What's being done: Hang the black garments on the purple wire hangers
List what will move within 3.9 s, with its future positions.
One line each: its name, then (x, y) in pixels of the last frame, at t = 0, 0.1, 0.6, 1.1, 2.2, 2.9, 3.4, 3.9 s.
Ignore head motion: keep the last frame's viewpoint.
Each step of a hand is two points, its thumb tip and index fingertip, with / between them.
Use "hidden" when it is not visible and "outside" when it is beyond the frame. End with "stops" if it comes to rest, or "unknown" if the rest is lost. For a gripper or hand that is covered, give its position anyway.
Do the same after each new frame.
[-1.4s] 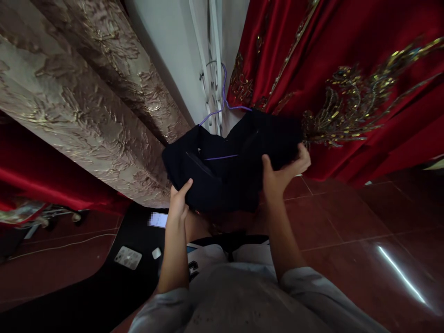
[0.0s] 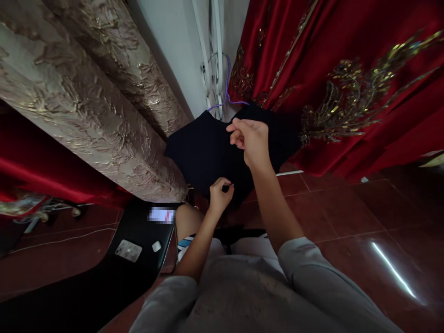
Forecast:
black zippered garment: (219, 155) (218, 155) (221, 157) (235, 157) (215, 181) (219, 176) (237, 164) (237, 160)
purple wire hanger: (226, 106) (226, 106) (226, 106) (226, 106) (226, 106) (231, 114) (222, 108) (224, 107)
left hand: (232, 184)/(232, 186) (231, 178)/(231, 176) (196, 123)/(197, 122) (202, 165)/(198, 167) (185, 181)/(182, 187) (186, 143)/(190, 140) (185, 124)/(191, 122) (180, 129)/(183, 126)
right hand: (232, 112)/(228, 129) (229, 115)/(226, 133) (223, 146)/(222, 156) (244, 164)/(240, 171) (233, 138)/(236, 147) (238, 148)/(247, 158) (285, 125)/(287, 127) (285, 106)/(271, 124)

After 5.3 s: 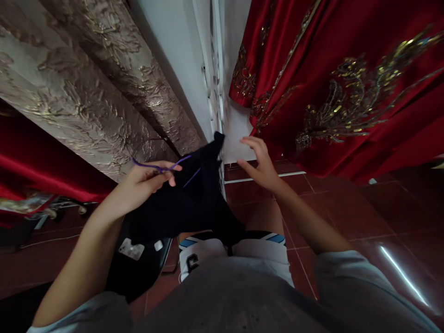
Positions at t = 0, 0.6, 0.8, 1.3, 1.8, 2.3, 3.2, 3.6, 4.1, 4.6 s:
black zippered garment: (194, 199) (224, 151) (228, 168) (232, 154) (232, 150) (227, 157) (225, 157) (234, 147) (240, 156) (220, 198)
purple wire hanger: (173, 170) (198, 79) (213, 113) stops
left hand: (175, 174)/(181, 174) (198, 162)/(202, 142) (203, 167)/(204, 157) (237, 186)/(224, 173) (232, 193)/(213, 180) (229, 200)/(229, 204) (217, 133)/(216, 134) (173, 152)/(177, 153) (209, 188)/(209, 192) (208, 172)/(212, 170)
right hand: (236, 164)/(235, 148) (280, 94)/(274, 100) (294, 122)/(292, 120) (232, 188)/(233, 194) (246, 188)/(248, 200) (228, 196)/(227, 202) (226, 147)/(229, 156) (217, 176)/(222, 183) (240, 178)/(241, 184) (212, 186)/(210, 183)

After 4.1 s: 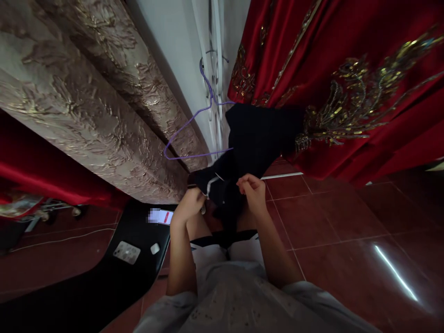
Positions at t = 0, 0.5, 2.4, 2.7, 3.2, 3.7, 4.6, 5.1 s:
black zippered garment: (239, 157) (219, 201) (231, 162) (223, 163) (196, 209) (217, 156) (223, 159) (221, 159)
purple wire hanger: (214, 117) (214, 117) (211, 109) (173, 105) (197, 158) (224, 108) stops
left hand: (207, 190)/(207, 194) (207, 174)/(210, 172) (184, 126)/(185, 127) (174, 119)/(176, 121) (229, 145)/(233, 141) (178, 160)/(177, 150) (212, 193)/(205, 184) (231, 188)/(231, 191)
right hand: (239, 180)/(240, 186) (211, 189)/(208, 185) (326, 87)/(277, 113) (283, 117)/(251, 145) (234, 161)/(235, 133) (262, 131)/(276, 101) (225, 187)/(227, 197) (232, 130)/(231, 140)

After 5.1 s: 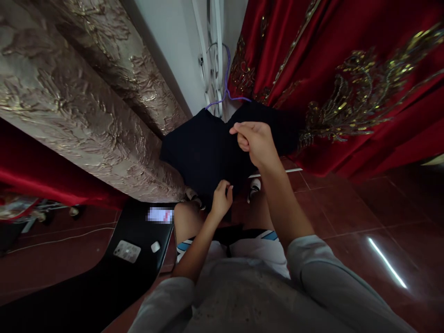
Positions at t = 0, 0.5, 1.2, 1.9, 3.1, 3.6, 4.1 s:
black zippered garment: (221, 157) (223, 160) (238, 154) (222, 188) (229, 164) (232, 159) (231, 169)
purple wire hanger: (226, 104) (226, 104) (226, 104) (226, 104) (222, 107) (224, 106) (203, 111)
left hand: (231, 186)/(231, 189) (203, 127)/(205, 128) (209, 167)/(210, 169) (208, 185)/(206, 188) (191, 111)/(195, 109) (185, 121)/(185, 123) (199, 111)/(211, 115)
right hand: (233, 127)/(232, 138) (226, 147)/(225, 155) (247, 171)/(246, 171) (229, 139)/(228, 140) unknown

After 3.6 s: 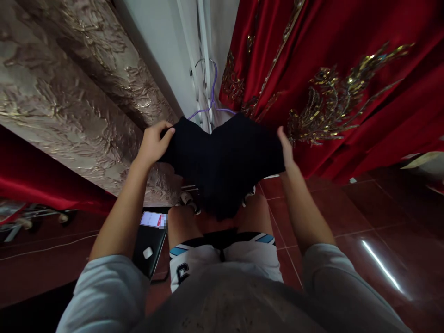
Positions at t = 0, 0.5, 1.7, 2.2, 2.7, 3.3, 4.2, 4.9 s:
black zippered garment: (222, 162) (218, 171) (212, 151) (216, 152) (216, 159) (207, 152) (214, 148) (213, 159)
purple wire hanger: (212, 113) (187, 119) (197, 116) stops
left hand: (177, 126)/(178, 128) (187, 118)/(200, 121) (190, 162)/(188, 152) (207, 181)/(204, 177) (210, 190)/(200, 184) (215, 168)/(213, 157) (183, 126)/(183, 124) (207, 143)/(204, 142)
right hand: (273, 125)/(258, 136) (247, 182)/(243, 173) (258, 93)/(258, 112) (228, 181)/(221, 195) (214, 185)/(215, 196) (213, 128)/(215, 142) (203, 156)/(206, 164) (215, 146)/(218, 156)

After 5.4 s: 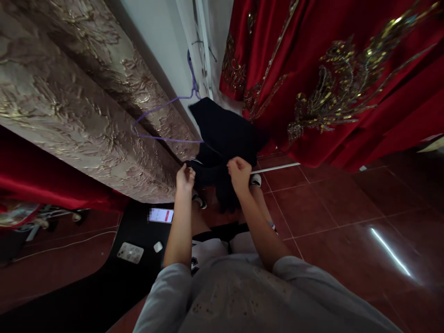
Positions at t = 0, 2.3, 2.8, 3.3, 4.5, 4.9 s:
black zippered garment: (223, 148) (222, 153) (225, 152) (218, 182) (217, 159) (221, 153)
purple wire hanger: (189, 111) (200, 103) (202, 102) (173, 134) (215, 100) (215, 100)
left hand: (190, 156)/(187, 165) (172, 120)/(172, 119) (176, 118)/(177, 118) (180, 123)/(176, 128) (188, 171)/(181, 163) (193, 181)/(186, 173)

